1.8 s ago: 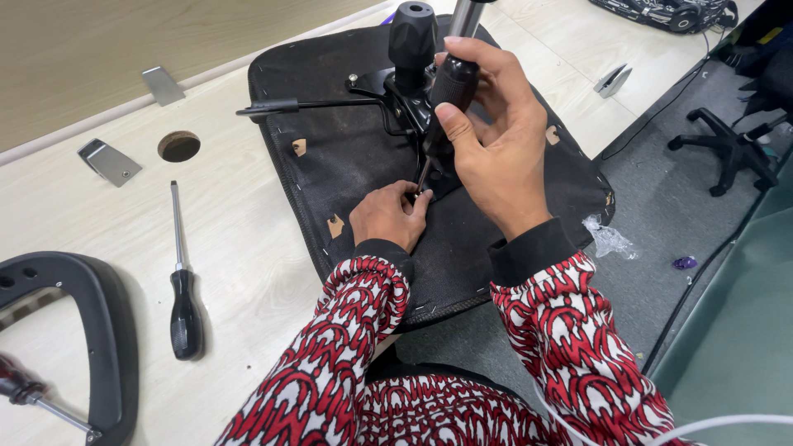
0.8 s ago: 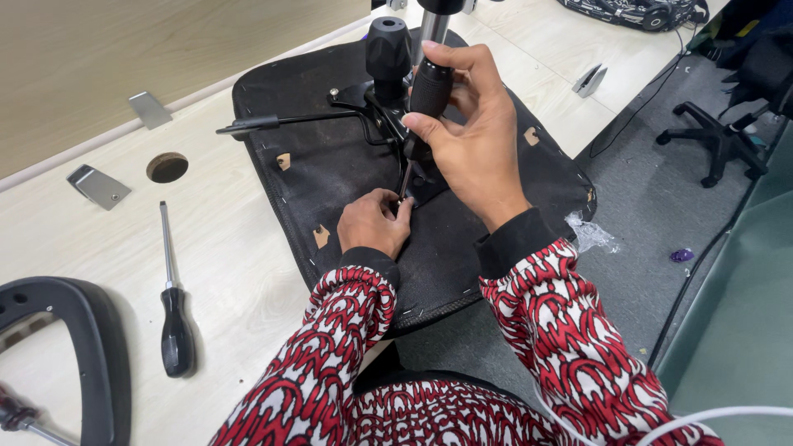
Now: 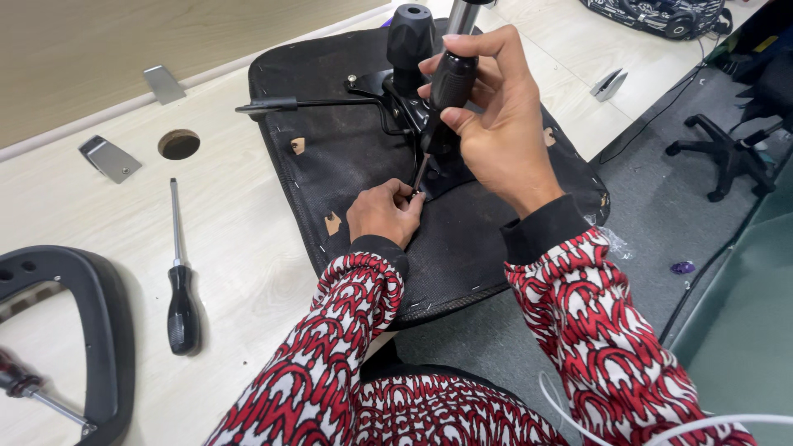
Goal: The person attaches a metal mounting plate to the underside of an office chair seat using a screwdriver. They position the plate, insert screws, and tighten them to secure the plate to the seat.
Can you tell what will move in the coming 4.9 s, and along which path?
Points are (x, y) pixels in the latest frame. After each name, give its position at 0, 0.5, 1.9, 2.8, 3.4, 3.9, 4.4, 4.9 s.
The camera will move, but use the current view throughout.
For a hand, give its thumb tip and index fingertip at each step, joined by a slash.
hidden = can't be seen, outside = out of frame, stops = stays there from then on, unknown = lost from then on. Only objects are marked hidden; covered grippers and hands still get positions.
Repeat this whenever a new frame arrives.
right hand: (443, 109)/(452, 56) (450, 107)/(461, 54) (419, 113)/(440, 43) (425, 109)/(450, 52) (411, 101)/(443, 54) (425, 108)/(463, 51) (427, 116)/(457, 51) (424, 115)/(455, 54)

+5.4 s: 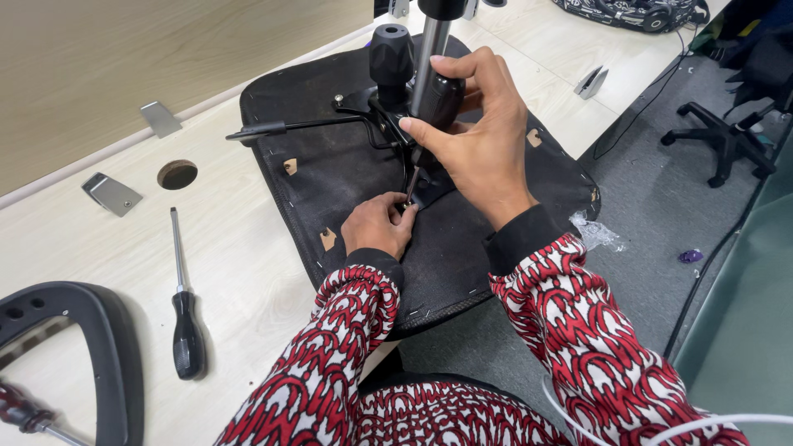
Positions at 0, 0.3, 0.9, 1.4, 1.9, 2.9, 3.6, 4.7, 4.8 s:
black-handled screwdriver: (436, 116) (422, 118) (419, 113) (430, 109) (420, 114) (417, 117) (408, 115) (417, 116) (415, 119)
right hand: (402, 123)/(432, 68) (392, 129)/(417, 76) (389, 128)/(415, 64) (409, 128)/(435, 59) (396, 125)/(417, 59) (392, 133)/(412, 68) (387, 133)/(400, 63) (394, 128)/(412, 66) (393, 133)/(410, 69)

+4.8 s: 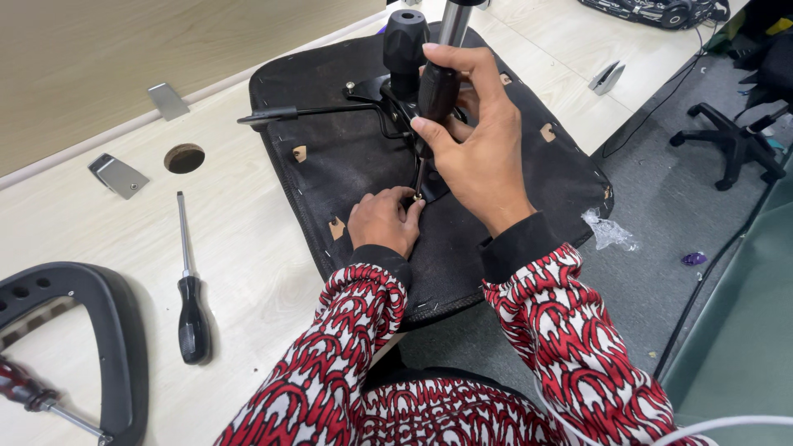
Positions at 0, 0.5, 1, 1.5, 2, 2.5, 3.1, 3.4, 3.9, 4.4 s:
black-handled screwdriver: (434, 108) (447, 110) (456, 112) (436, 117) (439, 105) (433, 107) (440, 106) (434, 104) (425, 111) (444, 107)
right hand: (410, 123)/(432, 56) (412, 116)/(444, 52) (422, 122)/(463, 58) (409, 128)/(437, 61) (413, 111)/(439, 45) (409, 127)/(435, 54) (412, 109)/(442, 49) (413, 118)/(439, 52) (397, 121)/(422, 57) (412, 104)/(450, 50)

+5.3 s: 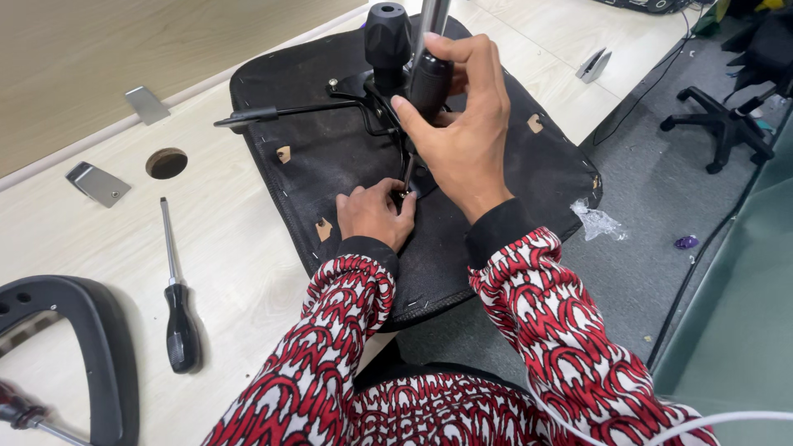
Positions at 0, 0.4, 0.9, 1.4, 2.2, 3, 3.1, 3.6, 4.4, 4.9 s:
right hand: (396, 100)/(432, 44) (394, 103)/(431, 45) (397, 116)/(426, 48) (384, 112)/(421, 48) (400, 106)/(444, 42) (395, 104)/(429, 44) (397, 116)/(420, 50) (391, 108)/(427, 46) (388, 108)/(417, 43) (386, 114)/(419, 45)

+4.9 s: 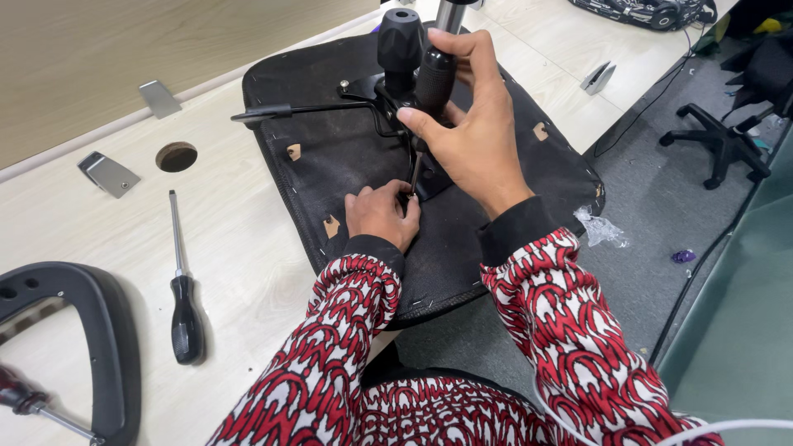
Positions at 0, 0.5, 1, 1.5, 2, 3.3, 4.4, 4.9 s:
black-handled screwdriver: (431, 100) (425, 104) (446, 106) (417, 109) (411, 110) (429, 105) (418, 106) (423, 109)
right hand: (396, 115)/(432, 48) (396, 111)/(429, 51) (414, 101)/(457, 54) (386, 121)/(412, 61) (385, 124)/(410, 62) (397, 104)/(435, 49) (398, 121)/(426, 58) (395, 116)/(434, 62)

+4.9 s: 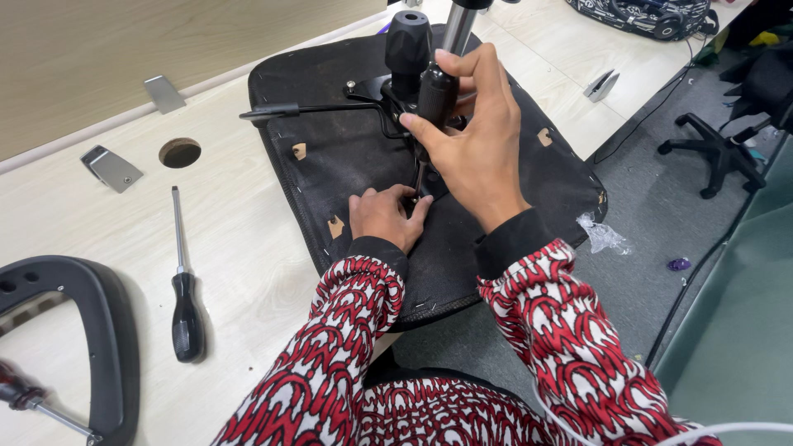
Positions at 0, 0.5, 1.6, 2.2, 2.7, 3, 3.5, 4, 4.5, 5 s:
black-handled screwdriver: (432, 110) (447, 109) (439, 112) (448, 107) (442, 115) (444, 111) (421, 120) (460, 110) (451, 111) (432, 108)
right hand: (404, 117)/(444, 64) (413, 104)/(457, 67) (411, 123)/(444, 66) (422, 117)/(461, 54) (419, 128)/(456, 69) (415, 129)/(453, 70) (400, 133)/(429, 60) (427, 114)/(479, 57) (418, 113)/(466, 67) (406, 116)/(443, 67)

